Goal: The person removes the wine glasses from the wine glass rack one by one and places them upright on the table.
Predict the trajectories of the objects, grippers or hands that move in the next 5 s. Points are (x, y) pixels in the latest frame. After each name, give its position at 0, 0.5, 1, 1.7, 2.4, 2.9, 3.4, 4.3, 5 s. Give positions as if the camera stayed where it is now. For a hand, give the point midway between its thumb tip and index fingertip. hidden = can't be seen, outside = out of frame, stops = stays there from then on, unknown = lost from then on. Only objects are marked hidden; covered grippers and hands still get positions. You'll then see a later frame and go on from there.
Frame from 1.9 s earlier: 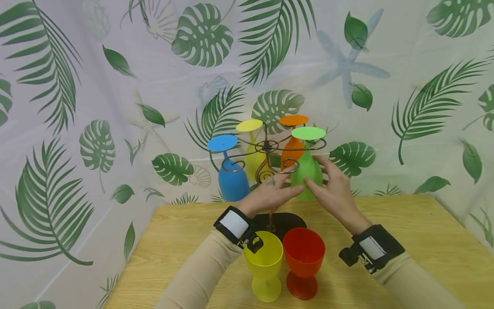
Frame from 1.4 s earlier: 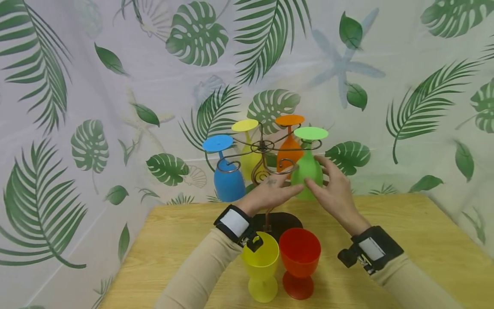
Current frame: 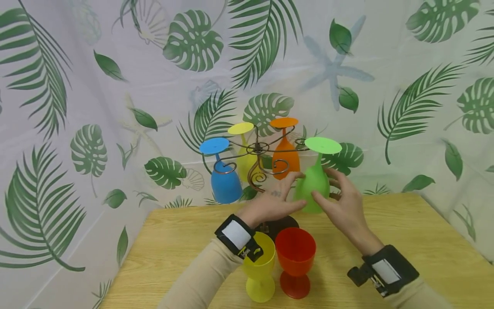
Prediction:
green plastic wine glass: (316, 179) (317, 185) (316, 185) (317, 189) (322, 200) (322, 203) (323, 209) (333, 235) (332, 246)
left hand: (309, 185) (309, 189) (309, 190) (309, 193) (314, 195) (315, 198) (317, 199) (318, 228) (320, 238)
right hand: (321, 177) (324, 179) (321, 185) (319, 198) (319, 204) (320, 206) (328, 208) (340, 225) (336, 232)

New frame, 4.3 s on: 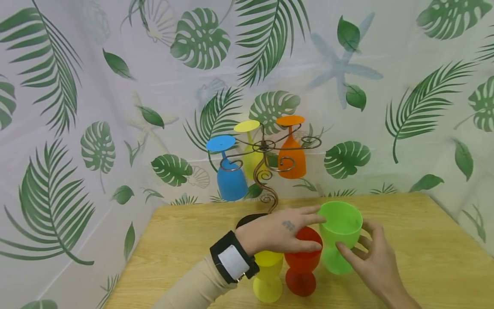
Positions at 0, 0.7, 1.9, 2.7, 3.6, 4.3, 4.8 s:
green plastic wine glass: (340, 233) (338, 245) (336, 248) (336, 247) (336, 240) stops
left hand: (325, 226) (326, 237) (324, 241) (323, 240) (252, 190) (230, 172) (232, 169)
right hand: (346, 224) (343, 231) (341, 236) (340, 235) (298, 205) (257, 176) (245, 172)

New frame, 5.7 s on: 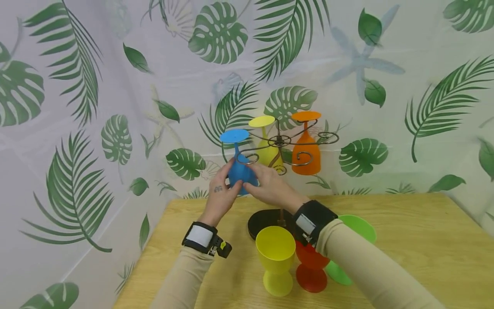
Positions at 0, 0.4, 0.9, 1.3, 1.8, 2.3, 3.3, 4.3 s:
blue plastic wine glass: (240, 166) (240, 165) (241, 163) (242, 162) (248, 163) (250, 164) (245, 171) (235, 178)
left hand: (247, 167) (247, 166) (248, 165) (252, 165) (254, 165) (257, 167) (255, 174) (247, 179)
right hand: (252, 172) (251, 172) (250, 170) (250, 171) (254, 173) (256, 177) (254, 187) (246, 195)

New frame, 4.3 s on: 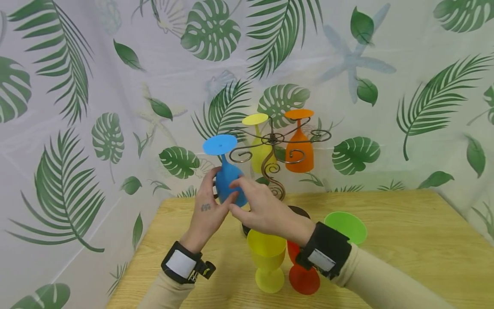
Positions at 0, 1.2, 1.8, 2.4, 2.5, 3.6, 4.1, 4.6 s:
blue plastic wine glass: (228, 176) (243, 204) (254, 222) (257, 228) (256, 229) (272, 241) (268, 252) (268, 265)
left hand: (240, 177) (246, 198) (253, 209) (250, 213) (248, 213) (251, 222) (252, 225) (262, 241)
right hand: (239, 193) (264, 210) (265, 222) (270, 232) (272, 233) (280, 245) (278, 254) (277, 262)

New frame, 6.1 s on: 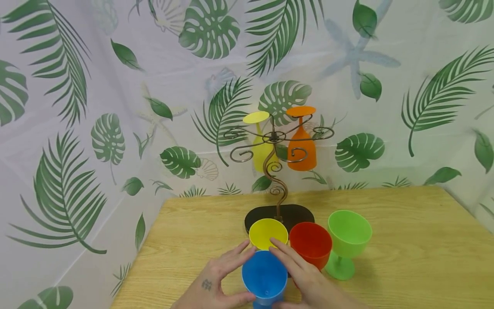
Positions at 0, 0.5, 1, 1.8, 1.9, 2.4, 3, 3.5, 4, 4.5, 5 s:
left hand: (263, 257) (263, 254) (263, 252) (260, 250) (259, 247) (252, 225) (266, 194) (280, 179) (282, 173) (278, 174) (280, 177)
right hand: (273, 263) (273, 261) (271, 263) (283, 262) (287, 259) (302, 235) (319, 199) (321, 179) (318, 161) (313, 149) (300, 147)

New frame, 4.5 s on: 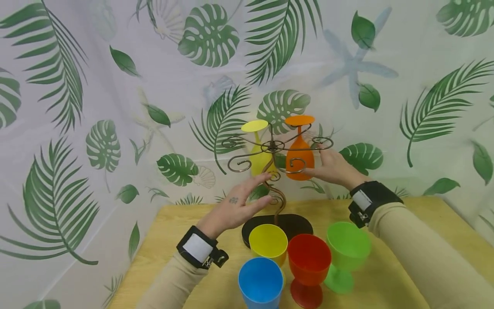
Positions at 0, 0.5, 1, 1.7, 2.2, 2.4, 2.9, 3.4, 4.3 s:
orange plastic wine glass: (300, 150) (299, 151) (300, 149) (302, 152) (294, 153) (292, 152) (293, 150) (298, 149) (311, 150)
left hand: (276, 183) (278, 186) (280, 188) (283, 192) unknown
right hand: (311, 157) (299, 155) (299, 157) (304, 156) (299, 156) (296, 155) (295, 151) (300, 151) (313, 152)

